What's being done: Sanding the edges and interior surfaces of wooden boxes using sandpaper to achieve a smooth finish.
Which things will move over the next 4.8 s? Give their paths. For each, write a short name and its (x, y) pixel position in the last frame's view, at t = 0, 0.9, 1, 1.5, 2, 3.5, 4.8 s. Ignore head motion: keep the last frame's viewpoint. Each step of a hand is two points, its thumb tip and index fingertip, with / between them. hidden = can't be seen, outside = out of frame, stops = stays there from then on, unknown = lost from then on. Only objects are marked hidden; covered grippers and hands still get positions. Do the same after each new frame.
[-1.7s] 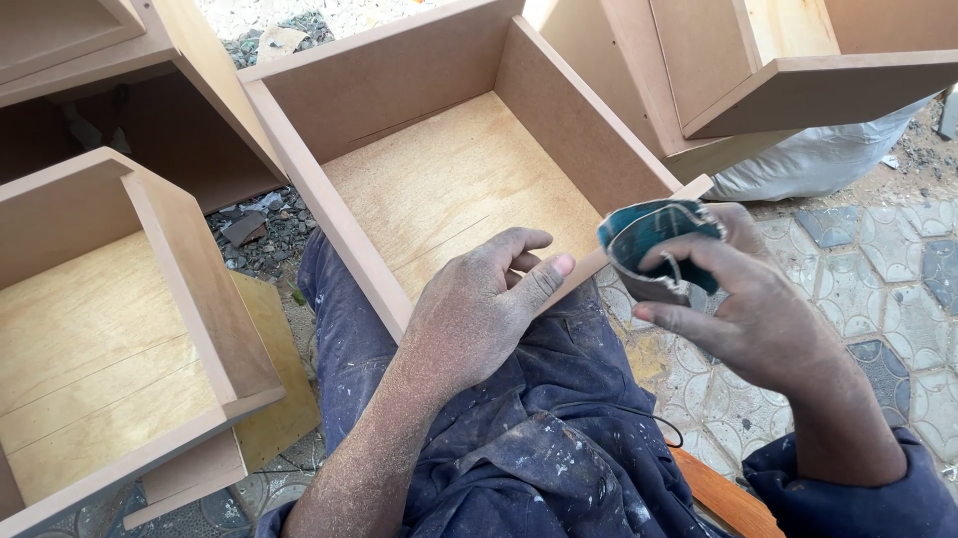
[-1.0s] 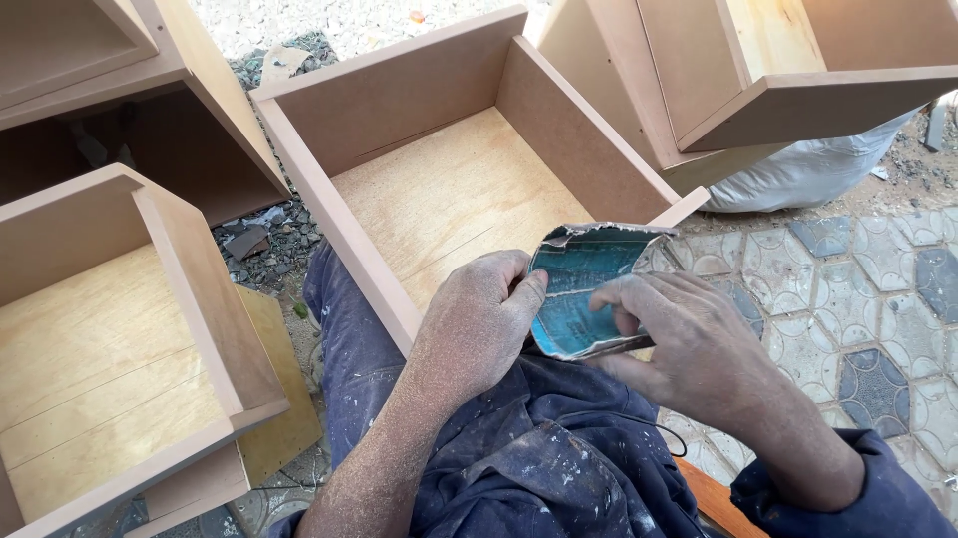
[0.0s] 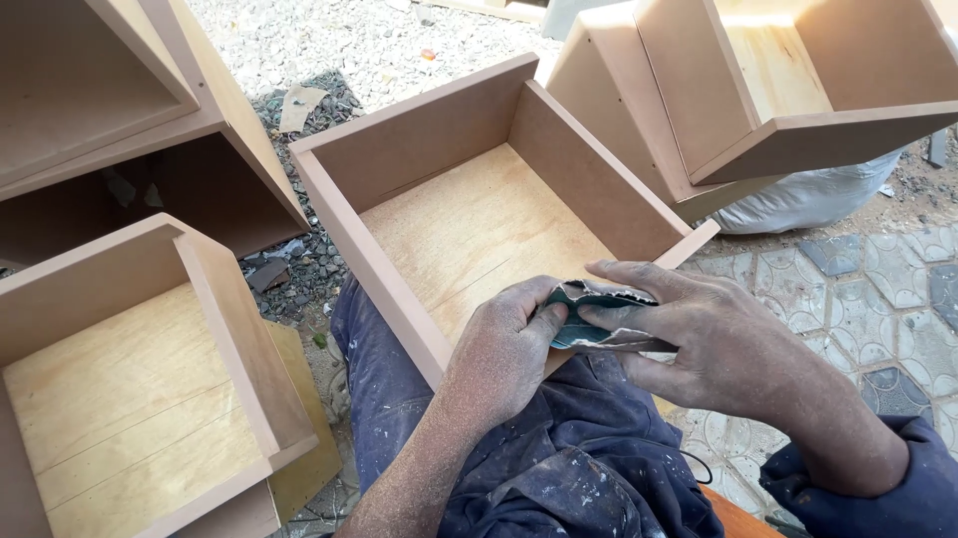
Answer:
wooden drawer box: (491, 221) (470, 223) (471, 222) (488, 219) (509, 211) (492, 223) (469, 221)
folded teal-backed sandpaper: (599, 317) (705, 199) (620, 267) (661, 205) (615, 256) (735, 176) (666, 212)
left hand: (558, 308)/(579, 317) (556, 330)/(552, 317) (557, 329)/(553, 316) (567, 315)/(561, 321) (528, 396)/(457, 386) (506, 270)/(465, 341) (506, 328)/(491, 345)
right hand: (636, 362)/(605, 342) (714, 227)/(698, 215) (645, 288)/(608, 255) (686, 221)/(656, 201) (646, 268)/(608, 259) (725, 223)/(730, 162) (674, 232)/(647, 220)

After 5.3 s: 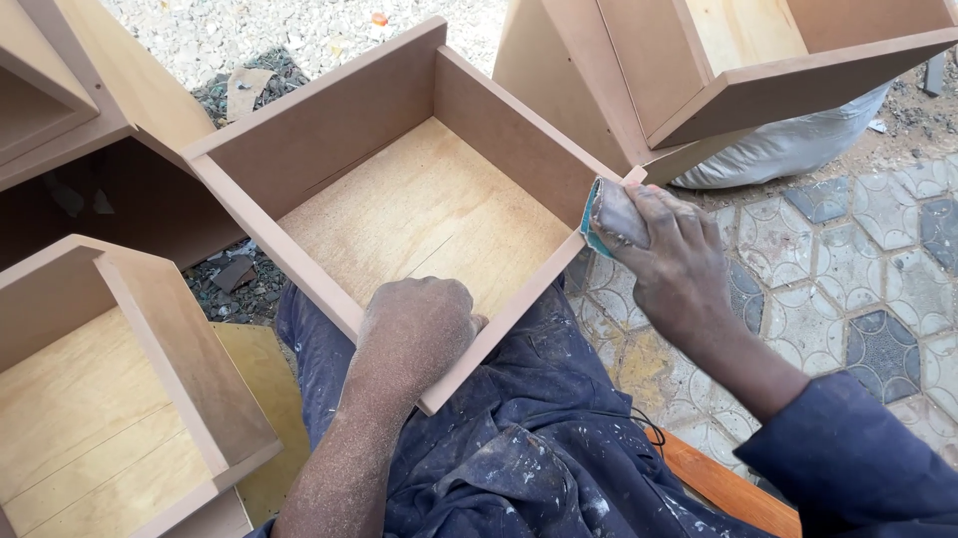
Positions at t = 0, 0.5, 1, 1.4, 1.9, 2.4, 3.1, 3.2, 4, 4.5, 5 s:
wooden drawer box: (419, 203) (418, 203) (414, 204) (419, 203) (418, 213) (417, 209) (422, 222) (424, 229) (413, 223) (410, 227) (415, 217)
folded teal-backed sandpaper: (614, 217) (643, 173) (621, 194) (536, 300) (565, 270) (653, 142) (510, 276) (580, 214) (520, 309) (526, 298) (499, 325)
left hand: (468, 323)/(455, 329) (464, 321)/(453, 328) (461, 318)/(450, 325) (465, 319)/(450, 324) (457, 307)/(449, 317) (463, 275)/(453, 301) (423, 234)/(433, 268) (440, 272)/(404, 320) (426, 278)/(430, 321) (409, 293)/(428, 317) (411, 289)/(431, 308)
right hand: (634, 239)/(599, 229) (664, 188)/(633, 178) (638, 210)/(612, 202) (542, 325)/(505, 297) (558, 307)/(536, 265) (681, 177)/(633, 160) (549, 297)/(486, 279) (604, 244)/(568, 217) (531, 340)/(507, 324) (530, 327)/(519, 315) (521, 348)/(487, 339)

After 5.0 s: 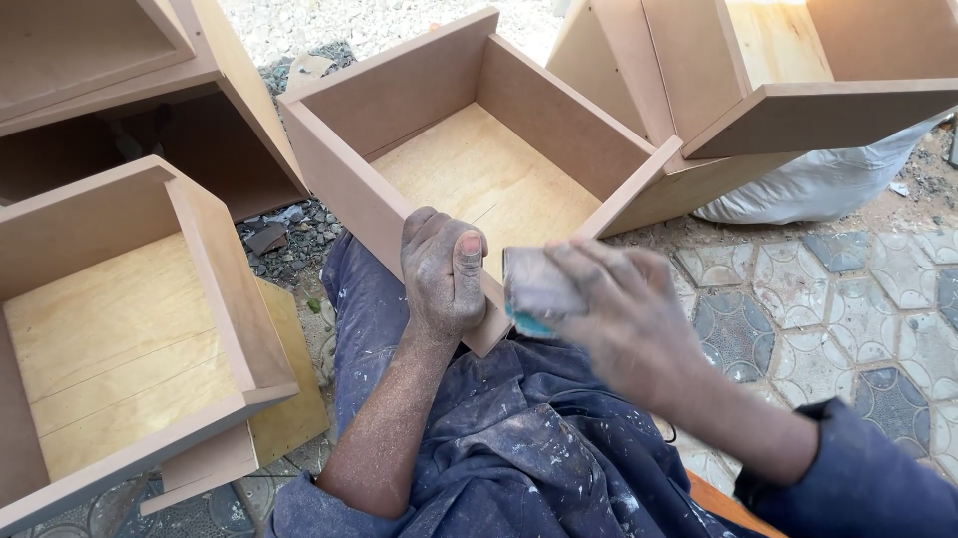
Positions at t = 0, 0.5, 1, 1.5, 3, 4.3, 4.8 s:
folded teal-backed sandpaper: (539, 288) (547, 252) (586, 215) (680, 169) (646, 182) (636, 209) (582, 275)
left hand: (472, 233)/(482, 259) (474, 233)/(482, 233) (470, 237)/(487, 243) (485, 218)/(477, 242) (498, 225)/(478, 258) (494, 228)/(476, 262) (488, 245)/(477, 280)
right hand: (557, 313)/(527, 300) (596, 256)/(546, 267) (600, 233)/(572, 219) (637, 216)/(649, 162) (662, 159)/(649, 153) (609, 211)/(642, 190) (533, 281)/(601, 237)

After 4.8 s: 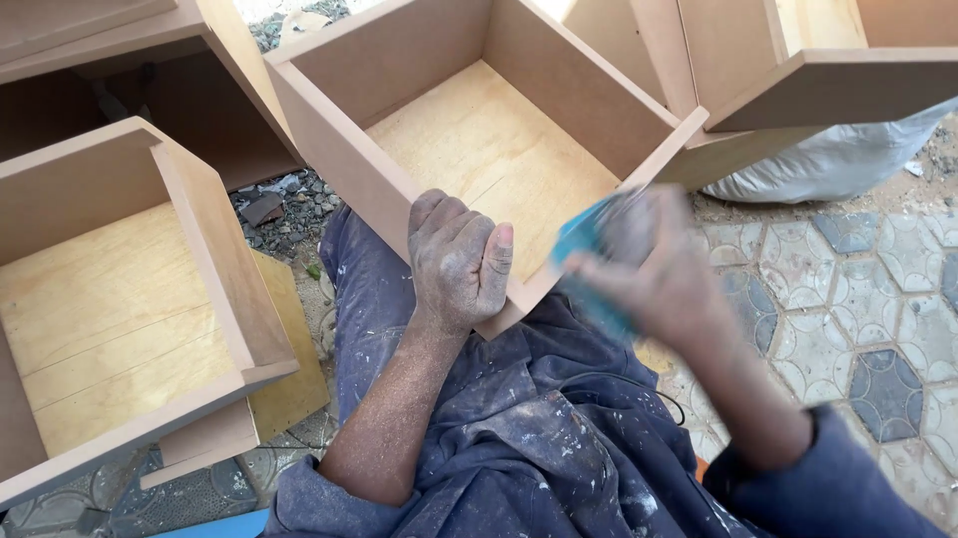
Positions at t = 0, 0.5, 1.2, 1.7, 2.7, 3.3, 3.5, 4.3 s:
folded teal-backed sandpaper: (602, 257) (653, 188) (592, 223) (560, 301) (608, 208) (658, 161) (542, 292) (620, 270)
left hand: (506, 223)/(491, 259) (508, 229)/(491, 257) (491, 240)/(493, 213) (511, 220)/(492, 255) (502, 232)/(483, 273) (487, 218)/(480, 254) (486, 218)/(478, 260) (505, 204)/(489, 254)
right hand: (550, 262)/(623, 217) (601, 197)/(682, 156) (562, 255)/(600, 183) (496, 330)/(577, 250) (559, 237)/(629, 166) (631, 179)/(687, 131) (499, 332)/(558, 239) (596, 307)/(602, 193)

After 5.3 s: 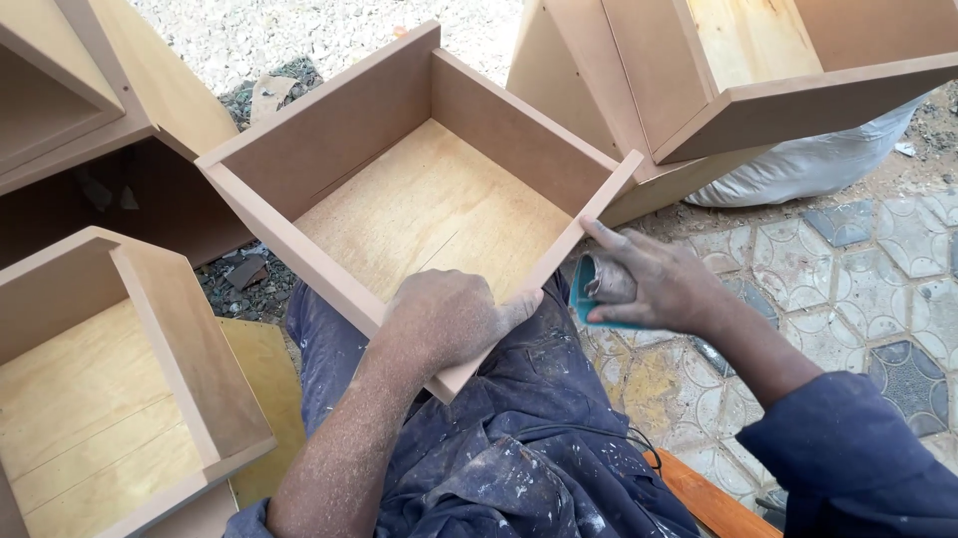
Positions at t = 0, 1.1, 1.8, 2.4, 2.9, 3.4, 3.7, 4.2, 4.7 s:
folded teal-backed sandpaper: (603, 288) (683, 224) (581, 356) (629, 271) (522, 407) (480, 454) (530, 372) (647, 231) (640, 295)
left hand: (544, 301)/(472, 325) (509, 277)/(472, 324) (491, 254)/(476, 295) (477, 236)/(481, 278) (468, 225)/(488, 255) (462, 215)/(484, 241) (480, 228)/(486, 264) (509, 320)/(508, 274) (453, 329)/(438, 340)
right hand: (585, 317)/(585, 212) (664, 252)/(686, 176) (572, 371)/(541, 269) (613, 292)/(608, 192) (520, 412)/(475, 339) (484, 470)/(428, 395) (524, 388)/(500, 289) (631, 247)/(646, 145) (618, 322)/(643, 206)

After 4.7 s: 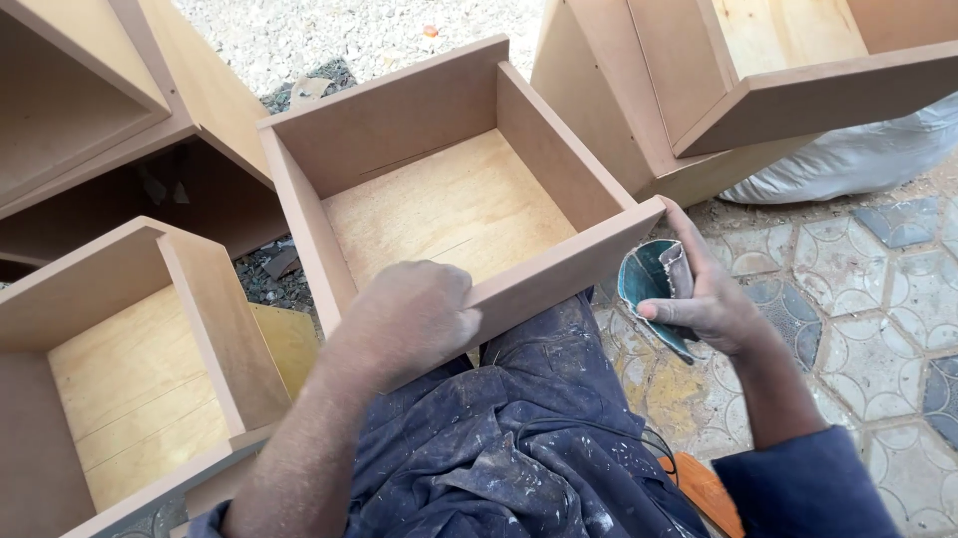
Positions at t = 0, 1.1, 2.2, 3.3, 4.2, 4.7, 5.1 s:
wooden drawer box: (449, 202) (435, 224) (434, 221) (436, 222) (438, 224) (434, 218) (431, 218)
folded teal-backed sandpaper: (657, 290) (568, 422) (520, 401) (568, 293) (461, 353) (451, 335) (569, 216)
left hand: (467, 320)/(453, 330) (494, 278)/(460, 297) (438, 311)/(432, 338) (488, 241)/(500, 269) (427, 191)/(442, 209) (432, 189)/(444, 210) (438, 196)/(449, 221)
right hand: (633, 317)/(662, 201) (555, 460)/(520, 334) (505, 410)/(465, 313) (513, 291)/(587, 243) (480, 345)/(448, 333) (470, 335)/(441, 308) (544, 236)/(590, 161)

